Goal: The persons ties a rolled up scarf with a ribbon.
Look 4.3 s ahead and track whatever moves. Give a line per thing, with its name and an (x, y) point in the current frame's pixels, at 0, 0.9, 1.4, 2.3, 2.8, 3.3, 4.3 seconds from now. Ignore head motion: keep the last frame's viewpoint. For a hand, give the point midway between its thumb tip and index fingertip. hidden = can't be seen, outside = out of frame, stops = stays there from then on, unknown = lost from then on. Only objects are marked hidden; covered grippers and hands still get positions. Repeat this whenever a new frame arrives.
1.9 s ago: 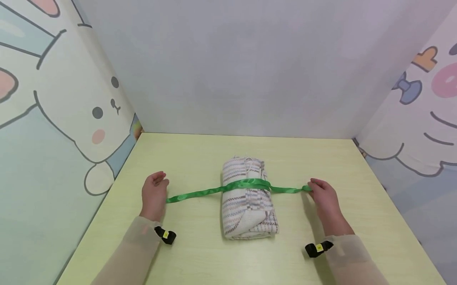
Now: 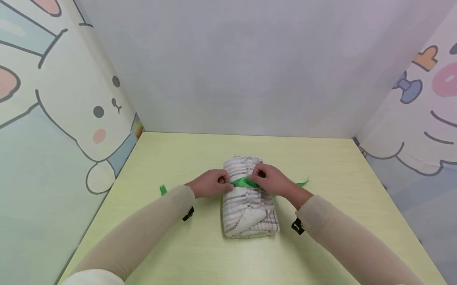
left hand: (229, 189) (226, 180) (215, 188) (216, 184) (214, 187) (208, 186) (213, 191)
right hand: (253, 181) (260, 176) (268, 184) (274, 182) (275, 184) (280, 182) (278, 190)

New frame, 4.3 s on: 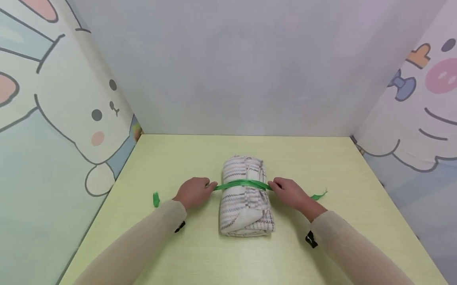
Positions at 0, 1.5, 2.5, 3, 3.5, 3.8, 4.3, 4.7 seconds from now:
left hand: (210, 191) (220, 189) (208, 178) (209, 173) (218, 168) (229, 167) (247, 171) (245, 165)
right hand: (274, 190) (267, 188) (280, 177) (282, 172) (272, 169) (263, 169) (249, 171) (241, 172)

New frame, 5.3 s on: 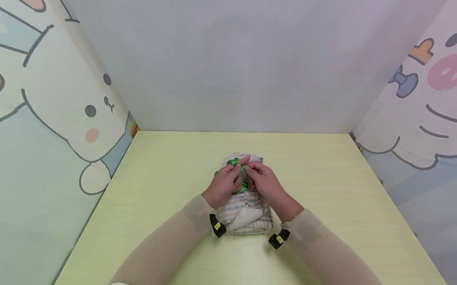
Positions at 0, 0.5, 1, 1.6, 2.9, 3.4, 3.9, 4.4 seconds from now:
left hand: (244, 161) (240, 174) (242, 183) (239, 176) (243, 168) (243, 171) (243, 171) (236, 167)
right hand: (246, 171) (246, 175) (244, 179) (246, 180) (243, 172) (254, 166) (256, 167) (267, 167)

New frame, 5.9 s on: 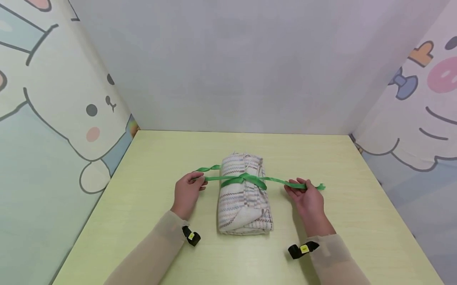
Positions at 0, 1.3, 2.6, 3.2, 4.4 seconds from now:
left hand: (203, 177) (234, 180) (227, 179) (219, 181) (202, 184)
right hand: (306, 179) (254, 180) (268, 178) (273, 184) (288, 183)

